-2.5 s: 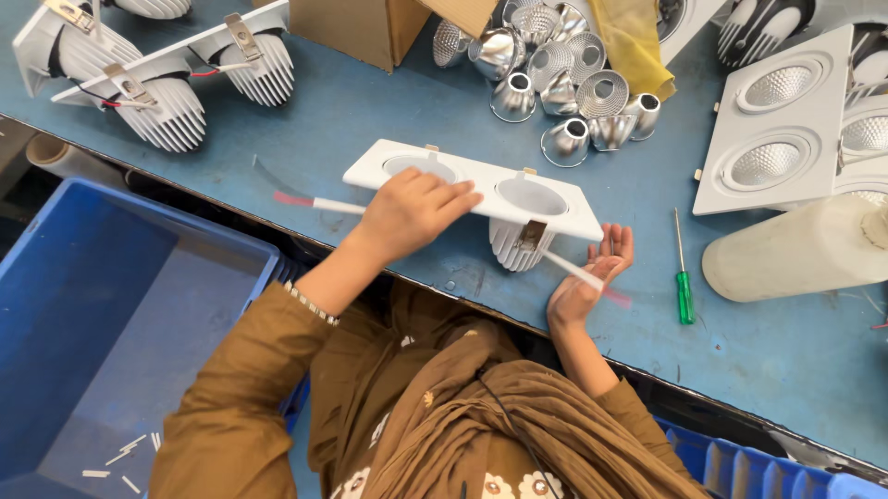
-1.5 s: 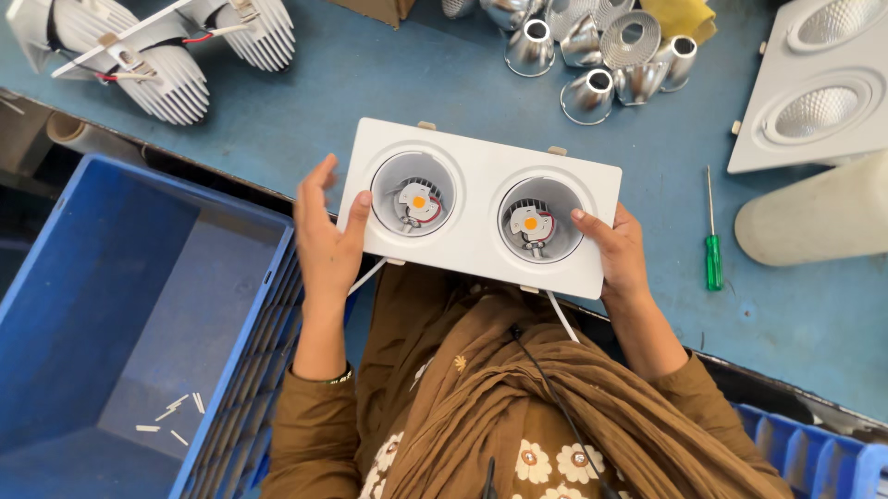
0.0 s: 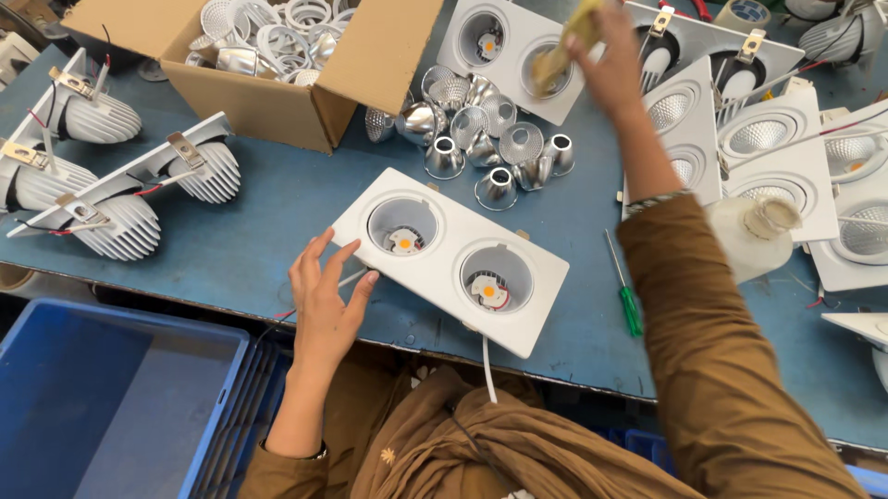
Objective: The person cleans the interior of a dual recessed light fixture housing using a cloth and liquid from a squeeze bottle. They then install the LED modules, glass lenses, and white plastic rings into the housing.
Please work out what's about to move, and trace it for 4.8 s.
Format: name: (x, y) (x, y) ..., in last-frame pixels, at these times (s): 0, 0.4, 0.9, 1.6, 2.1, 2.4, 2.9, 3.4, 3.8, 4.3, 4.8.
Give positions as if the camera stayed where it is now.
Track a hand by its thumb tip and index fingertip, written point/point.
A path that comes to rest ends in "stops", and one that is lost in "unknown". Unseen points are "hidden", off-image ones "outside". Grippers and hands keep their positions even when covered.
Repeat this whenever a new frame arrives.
white dual recessed light housing: (448, 261) (435, 234) (467, 231) stops
yellow cloth: (569, 44) (490, 376) (407, 471) (325, 440) (391, 383) (444, 374) (293, 427) outside outside (339, 412) (466, 373)
translucent white plastic bottle: (749, 238) (749, 238) (749, 238) (749, 238) (749, 238) (749, 238) (657, 261) (543, 239) (539, 237) (686, 238) (772, 303)
left hand: (377, 275)/(357, 240) (495, 324)/(481, 266) (414, 326)/(431, 325) (411, 383)/(422, 360) (410, 361)/(405, 341) (432, 354)/(437, 329) (456, 370)/(467, 344) (444, 392)/(454, 353) (438, 392)/(444, 352) (442, 422)/(443, 363) (417, 355)/(448, 344)
right hand: (565, 49)/(581, 23) (508, 342)/(489, 266) (533, 358)/(526, 327) (478, 367)/(467, 356) (633, 346)/(700, 321) (691, 268)/(812, 282) (615, 290)/(732, 256) (524, 275)/(512, 269) (520, 278)/(504, 278) (625, 291)/(734, 231) (715, 299)/(833, 329)

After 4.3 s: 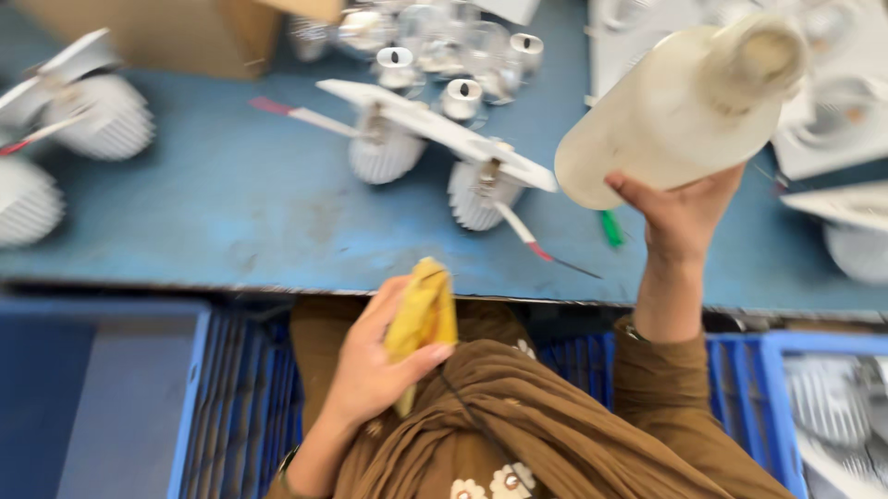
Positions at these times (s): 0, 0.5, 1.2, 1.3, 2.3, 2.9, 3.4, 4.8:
white dual recessed light housing: (434, 141) (434, 141) (434, 141) (434, 141) (434, 149) (406, 196) (419, 186) (435, 183)
yellow cloth: (422, 322) (419, 311) (352, 346) (343, 343) (341, 311) (415, 217) (380, 241) (380, 200)
translucent white plastic bottle: (676, 114) (738, 181) (687, 189) stops
left hand: (442, 350)/(431, 290) (401, 286)/(430, 271) (345, 323)/(360, 303) (335, 319)/(352, 301) (325, 284)/(336, 272) (404, 237)/(413, 215) (458, 237)/(459, 227) (455, 219)/(456, 218)
right hand: (615, 182)/(722, 101) (683, 187)/(789, 198) outside outside (531, 164)/(516, 167) (502, 214)/(500, 190) (502, 210)/(500, 191) (499, 209)/(495, 196)

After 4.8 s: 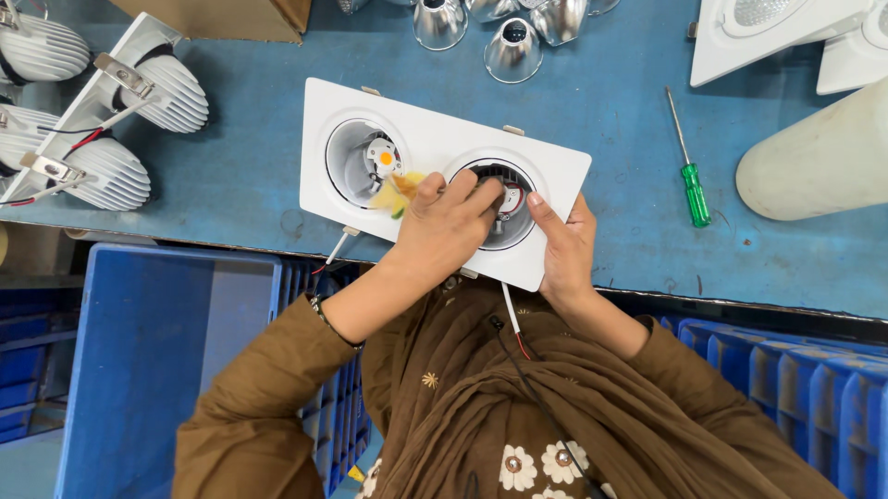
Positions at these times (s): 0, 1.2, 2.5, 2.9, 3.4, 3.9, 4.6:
yellow cloth: (398, 193) (398, 174) (407, 195) (401, 199) (399, 192) (384, 193) (392, 197)
left hand: (482, 209)/(484, 207) (482, 200)/(488, 192) (492, 219)/(498, 207) (495, 211)/(510, 194) (488, 209)/(497, 207) (472, 209)/(468, 210) (481, 207)/(480, 205)

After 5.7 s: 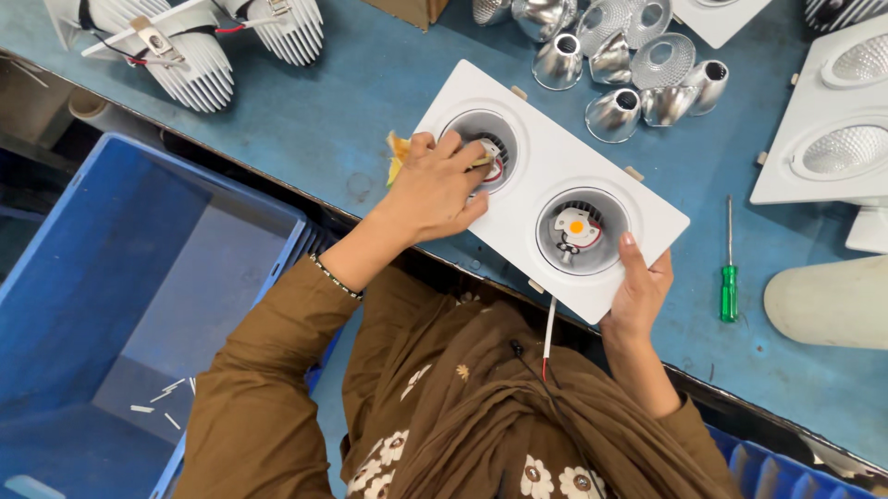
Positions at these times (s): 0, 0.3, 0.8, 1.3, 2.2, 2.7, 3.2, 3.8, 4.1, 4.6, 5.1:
yellow cloth: (401, 155) (397, 157) (394, 165) (399, 171) (397, 135) (399, 139) (389, 147) (398, 152) stops
left hand: (484, 197)/(480, 175) (484, 190)/(475, 173) (484, 178)/(472, 166) (477, 172)/(479, 160) (472, 183)/(467, 171) (487, 173)/(482, 161) (479, 173)/(459, 170) (498, 207)/(484, 179) (506, 211)/(485, 186) (496, 206)/(468, 175) (499, 203)/(480, 158)

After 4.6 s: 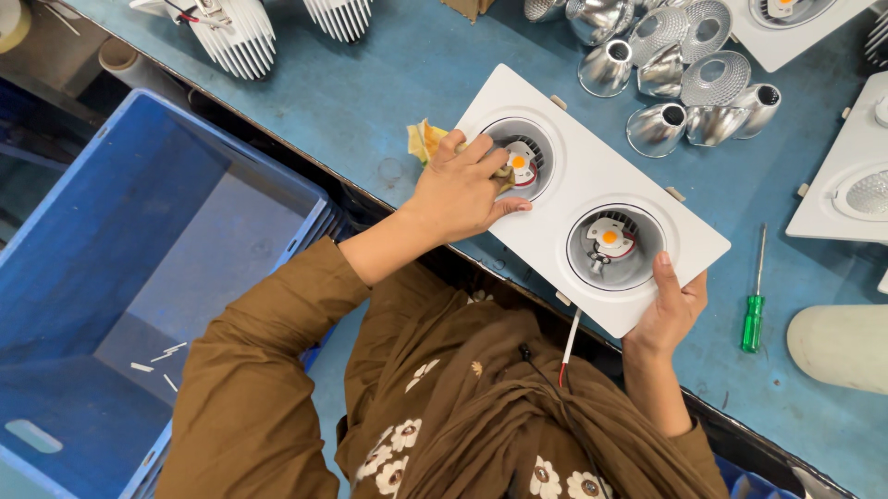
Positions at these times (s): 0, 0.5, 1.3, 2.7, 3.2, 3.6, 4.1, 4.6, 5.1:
yellow cloth: (427, 141) (434, 145) (490, 146) (449, 116) (485, 164) (430, 148) (494, 160) (439, 151) (499, 124)
left hand: (527, 210)/(501, 176) (531, 207)/(515, 160) (514, 170)/(509, 137) (499, 176)/(515, 176) (479, 175)/(507, 165) (496, 180)/(516, 176) (484, 172)/(516, 154) (517, 160)/(520, 155) (495, 131)/(488, 118)

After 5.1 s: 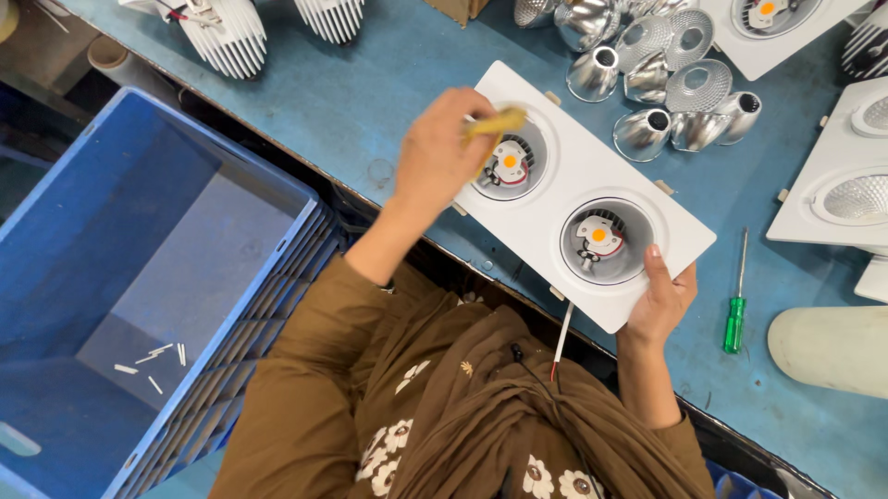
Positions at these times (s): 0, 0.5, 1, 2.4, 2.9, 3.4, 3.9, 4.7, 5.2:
yellow cloth: (494, 125) (414, 128) (419, 104) (460, 135) (508, 154) (495, 178) (456, 124) (487, 139) (423, 119)
left hand: (491, 131)/(484, 118) (400, 99)/(386, 90) (382, 146)/(379, 97) (445, 137)/(465, 127) (479, 163)/(507, 158) (488, 174)/(495, 187) (432, 128)/(459, 125) (467, 145)/(484, 143) (590, 87)/(613, 61)

